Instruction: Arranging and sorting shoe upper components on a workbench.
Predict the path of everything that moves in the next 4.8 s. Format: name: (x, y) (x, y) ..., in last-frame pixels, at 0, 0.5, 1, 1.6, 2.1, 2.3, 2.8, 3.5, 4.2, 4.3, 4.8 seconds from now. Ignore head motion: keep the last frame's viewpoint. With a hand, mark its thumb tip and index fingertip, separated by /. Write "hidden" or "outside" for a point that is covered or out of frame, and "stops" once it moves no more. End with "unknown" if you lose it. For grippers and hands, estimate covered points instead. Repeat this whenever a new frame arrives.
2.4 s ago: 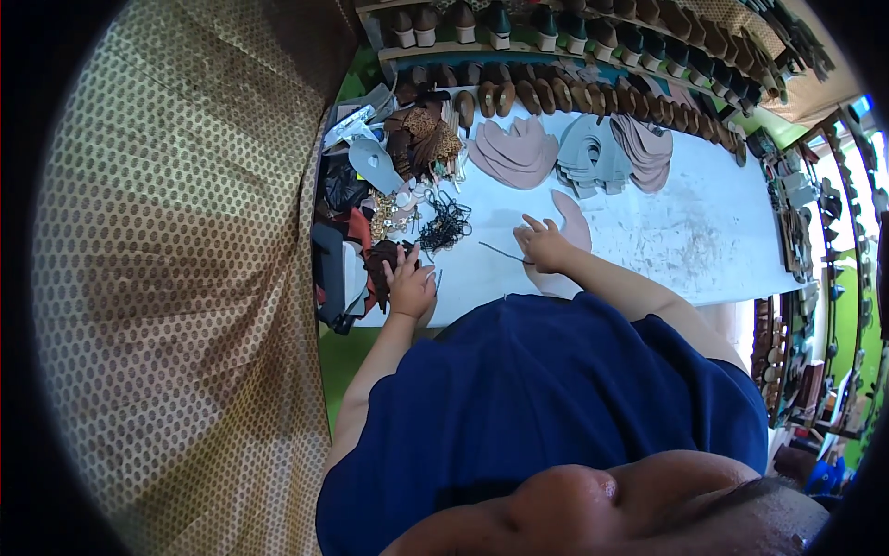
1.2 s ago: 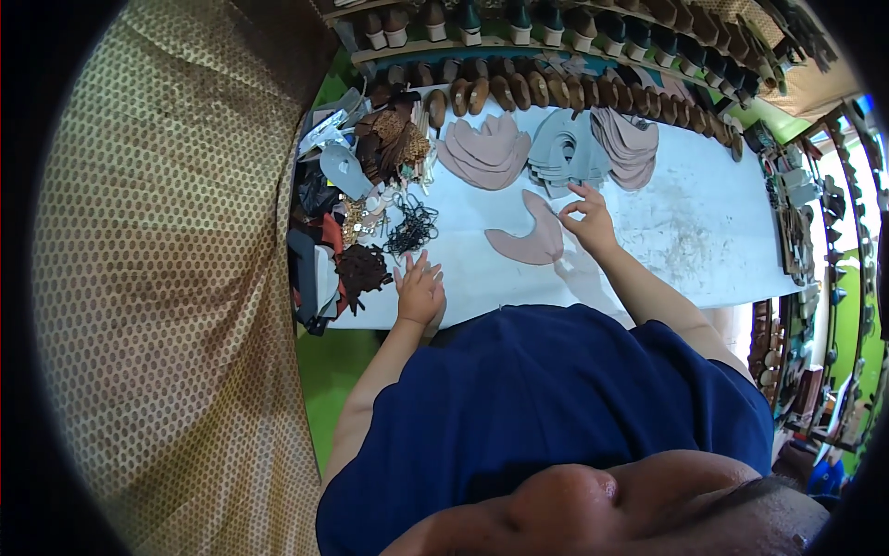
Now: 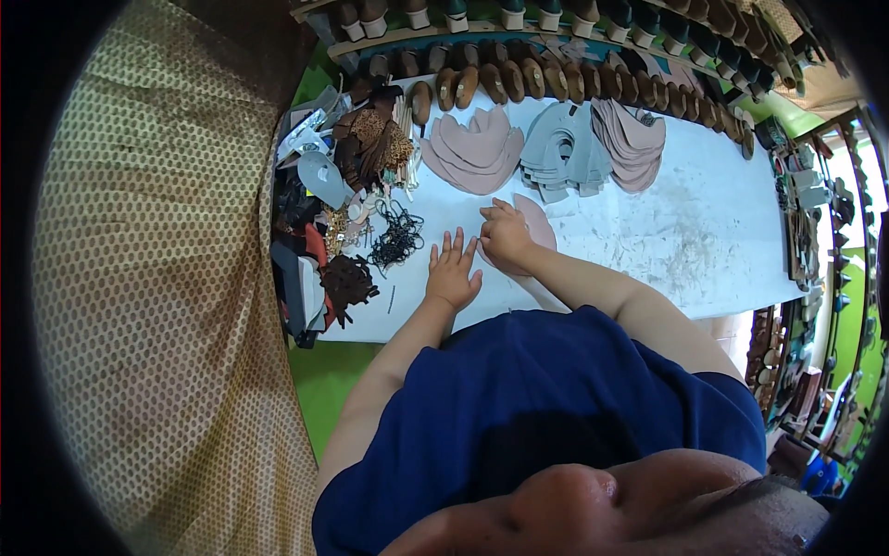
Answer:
pink U-shaped shoe upper: (539, 231) (539, 231) (539, 231) (539, 231) (539, 231) (539, 231) (539, 231) (539, 231) (539, 231) (534, 261) (519, 275)
thin dark trim strip: hidden (503, 244) (507, 246) (508, 249) (505, 247) (516, 253) (483, 240) (486, 240) (484, 241) (482, 241) (492, 240)
left hand: (479, 274)/(474, 238) (476, 272)/(467, 237) (491, 268)/(480, 237) (491, 261)/(485, 235) (481, 264)/(469, 234) (503, 271)/(500, 236) (506, 277)/(509, 243) (513, 270)/(519, 239) (511, 270)/(517, 239) (509, 273)/(512, 245) (497, 268)/(500, 262)
right hand: (485, 240)/(485, 238) (534, 240)/(534, 236) (534, 253)/(533, 247) (531, 261)/(533, 258) (533, 260)/(534, 258) (533, 260)/(535, 258) (535, 241)/(531, 231) (533, 237)/(525, 216) (539, 234)/(535, 223) (548, 248)/(543, 240) (538, 282)/(530, 268)

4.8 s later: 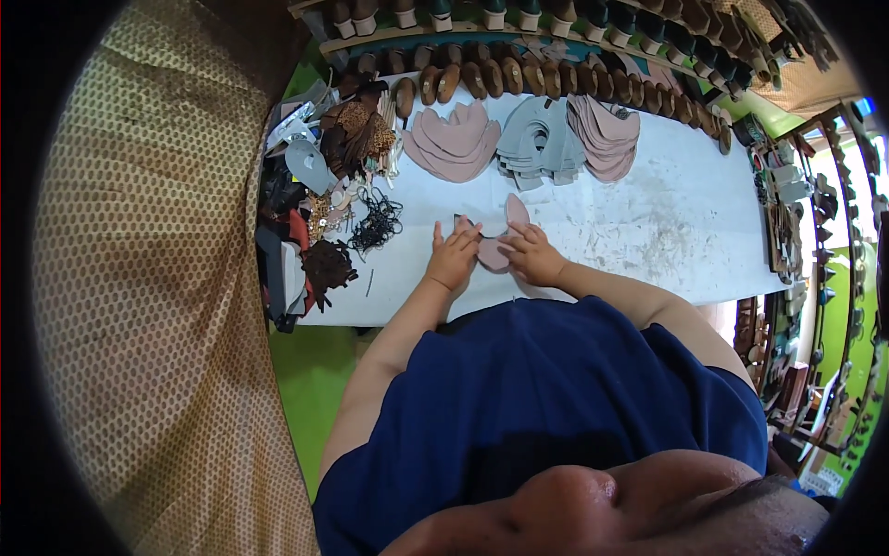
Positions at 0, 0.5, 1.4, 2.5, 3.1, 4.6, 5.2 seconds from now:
pink U-shaped shoe upper: (495, 254) (478, 264) stops
short dark strip: (369, 282) (390, 273) (436, 252) (488, 238) (505, 239) hidden hidden
thin dark cord: hidden hidden hidden hidden hidden (368, 211) (377, 254)
left hand: (475, 254)/(478, 248) (380, 283)/(368, 270) (429, 254)/(428, 251) (474, 244)/(479, 244) (457, 245)/(435, 224) (357, 217)/(352, 208) (350, 281)/(347, 279)
right hand: (516, 268)/(507, 254) (521, 247)/(524, 243) (498, 251)/(497, 246) (501, 239)/(505, 233) (508, 241)/(507, 237) (477, 220)/(477, 215) (437, 216)/(431, 208)

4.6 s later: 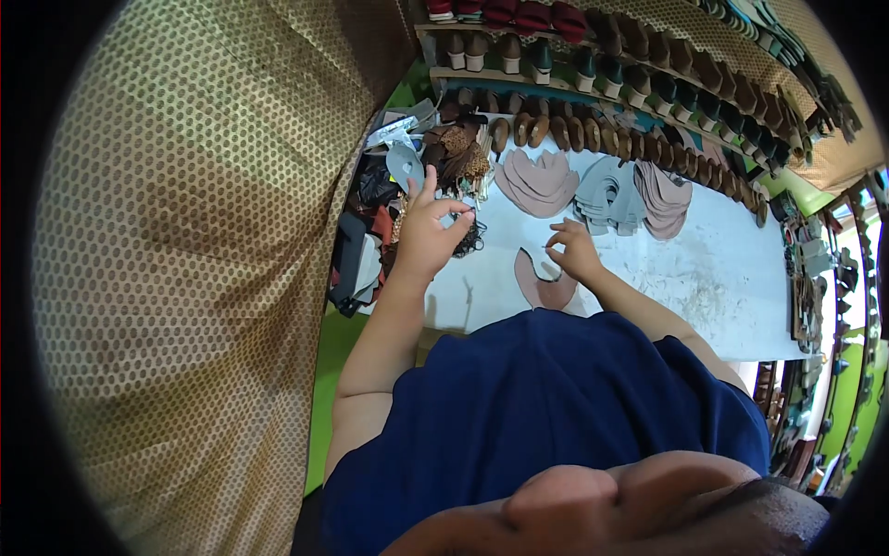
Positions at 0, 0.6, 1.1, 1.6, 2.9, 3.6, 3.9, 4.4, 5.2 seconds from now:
thin dark cord: (475, 215) (457, 262) (455, 294) (440, 292) (451, 279) stops
thin dark cord: hidden hidden hidden (498, 218) (429, 295) stops
left hand: (468, 217)/(464, 209) (424, 283)/(421, 281) (411, 312)/(407, 311) (403, 313)/(401, 311) (389, 305)/(383, 300) (387, 291)/(383, 283) (425, 239)/(418, 223) (446, 218)/(441, 211) (431, 235)/(424, 222)
right hand: (550, 252)/(551, 247) (511, 245)/(505, 238) (500, 248)/(499, 241) (521, 206)/(521, 203) (483, 249)/(481, 249) (467, 208)/(470, 208) (455, 192)/(460, 195) (482, 185)/(474, 185) (493, 221)/(498, 220)

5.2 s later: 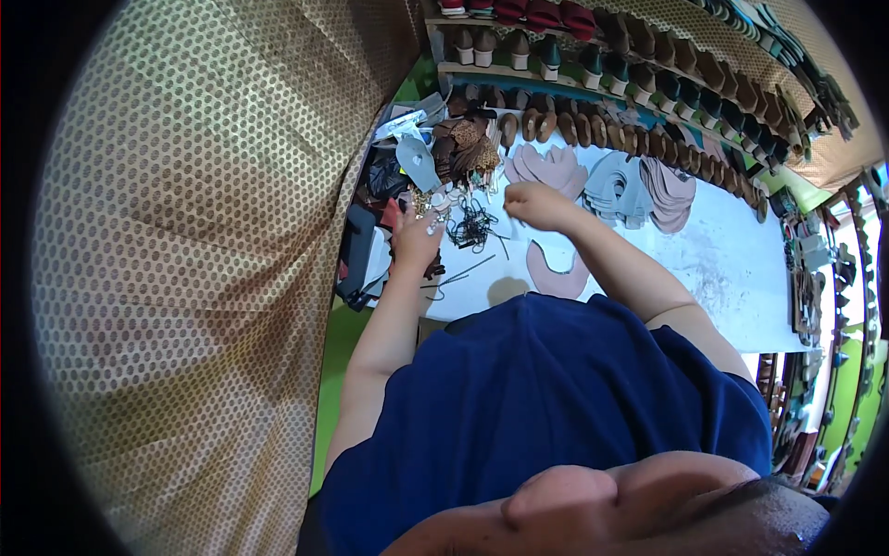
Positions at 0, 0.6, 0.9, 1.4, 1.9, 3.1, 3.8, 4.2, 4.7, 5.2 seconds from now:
thin dark cord: (475, 211) (463, 282) (468, 300) (459, 295) stops
thin dark cord: hidden hidden hidden (472, 233) (445, 206) (469, 287) stops
thin dark cord: hidden hidden hidden hidden hidden hidden (441, 216) (457, 235) (465, 264) (463, 288)
left hand: (441, 227)/(434, 214) (434, 300)/(437, 311) (443, 326)/(431, 325) (412, 308)/(396, 284) (447, 216)/(435, 196) (415, 308)/(403, 301) (438, 234)/(430, 224) (451, 243)/(454, 234) (447, 275)/(444, 279) (439, 308)/(424, 301)
right hand: (508, 211)/(512, 210) (493, 272)/(492, 269) (493, 273)/(497, 270) (478, 238)/(478, 238) (453, 203)/(452, 202) (495, 231)/(496, 225) (449, 217)/(446, 213) (466, 241)/(468, 243) (491, 255)/(491, 258) (496, 274)/(500, 271)

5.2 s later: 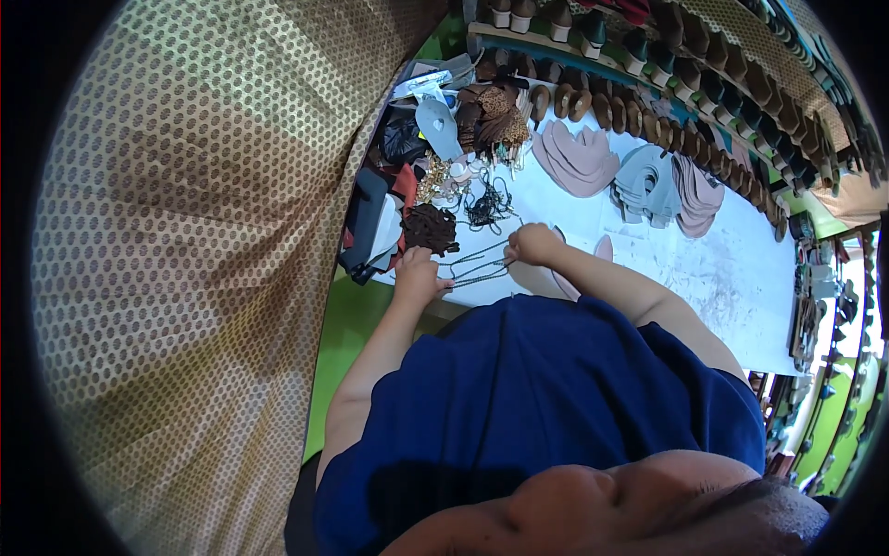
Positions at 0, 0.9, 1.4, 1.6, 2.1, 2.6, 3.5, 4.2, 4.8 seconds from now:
thin dark cord: hidden (506, 185) (495, 190) (504, 190) (479, 259) (472, 262) hidden hidden hidden
thin dark cord: hidden hidden hidden hidden hidden hidden hidden (475, 191) (550, 193)
left hand: (449, 286)/(434, 277) (420, 259)/(412, 252) (489, 213)/(485, 207) (470, 223)/(466, 222) (444, 290)/(435, 276) (431, 295)/(423, 278) (441, 276)/(434, 260) (463, 234)/(451, 209) (506, 189)/(497, 185)
right hand: (512, 255)/(517, 252) (516, 181)/(516, 177) (505, 185)/(503, 180) (529, 178)/(531, 175) (516, 240)/(522, 235) (519, 203)/(520, 202) (520, 204)/(520, 204) (489, 169)/(492, 166) (603, 205)/(605, 202)

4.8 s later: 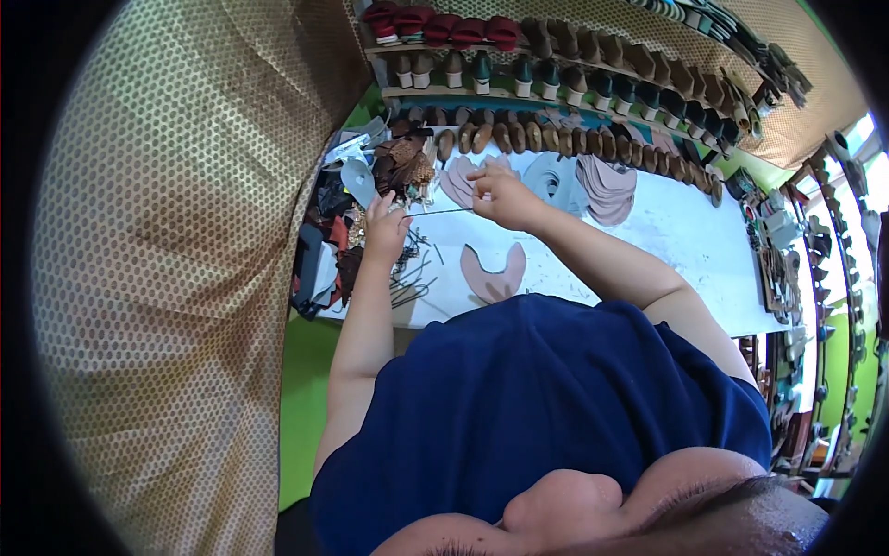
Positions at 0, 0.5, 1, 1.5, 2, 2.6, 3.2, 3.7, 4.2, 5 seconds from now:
tangled bunch of dark cords: (413, 247) (413, 247) (413, 247) (413, 247) (391, 241) (400, 246) stops
thin dark cord: (439, 211) (458, 250) (423, 298) stops
thin dark cord: hidden hidden hidden hidden (350, 221) (366, 199) (407, 271) (392, 282) (398, 277) (398, 277)
thin dark cord: hidden hidden hidden hidden hidden hidden hidden hidden (415, 231) (392, 196)
left hand: (410, 219)/(403, 218) (401, 263)/(402, 267) (382, 311)/(377, 304) (335, 309)/(332, 296) (347, 262)/(348, 251) (398, 211)/(398, 210) (381, 296)/(380, 271) (368, 331)/(349, 298) (359, 321)/(338, 289) (386, 219)/(386, 218)
right hand: (476, 205)/(480, 203) (508, 234)/(510, 230) (466, 281)/(466, 278) (411, 275)/(408, 270) (385, 206)/(392, 205) (372, 183)/(376, 176) (447, 257)/(444, 253) (445, 273)/(431, 267) (416, 226)/(413, 222) (403, 171)/(404, 161)

